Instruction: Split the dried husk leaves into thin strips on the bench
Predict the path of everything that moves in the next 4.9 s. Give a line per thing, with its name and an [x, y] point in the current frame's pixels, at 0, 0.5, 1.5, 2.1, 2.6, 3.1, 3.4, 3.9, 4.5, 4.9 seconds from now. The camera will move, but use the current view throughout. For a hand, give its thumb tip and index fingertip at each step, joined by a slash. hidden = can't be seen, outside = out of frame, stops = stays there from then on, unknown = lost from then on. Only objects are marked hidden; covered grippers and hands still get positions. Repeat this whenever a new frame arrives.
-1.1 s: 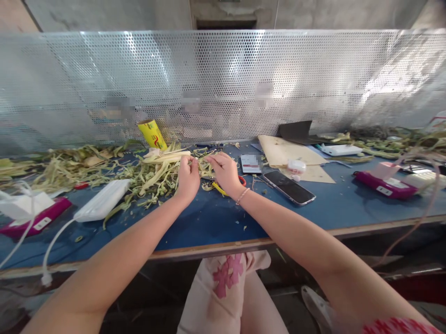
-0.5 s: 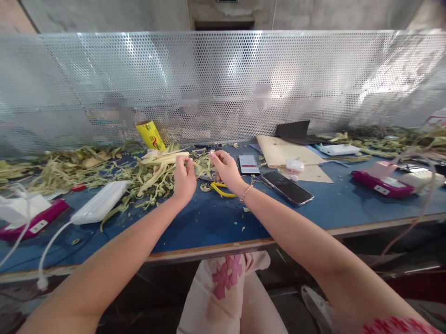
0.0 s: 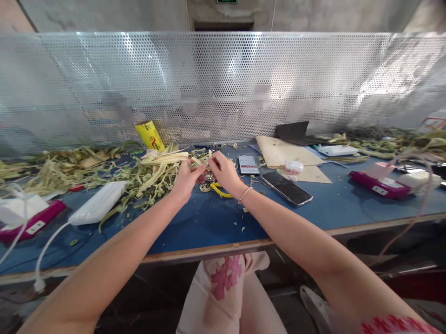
small dried husk leaf strip: [203, 162] [204, 163] [200, 169] [195, 167] [196, 163] stops
left hand: [207, 164]/[196, 162] [210, 172]/[204, 165] [203, 169]/[202, 173] unknown
right hand: [209, 161]/[213, 166] [209, 159]/[213, 165] [203, 168]/[204, 173] [197, 166]/[200, 172] [202, 159]/[208, 166] [205, 154]/[210, 161] [199, 158]/[205, 164] [207, 153]/[212, 160] [198, 158]/[206, 164] [203, 158]/[210, 164]

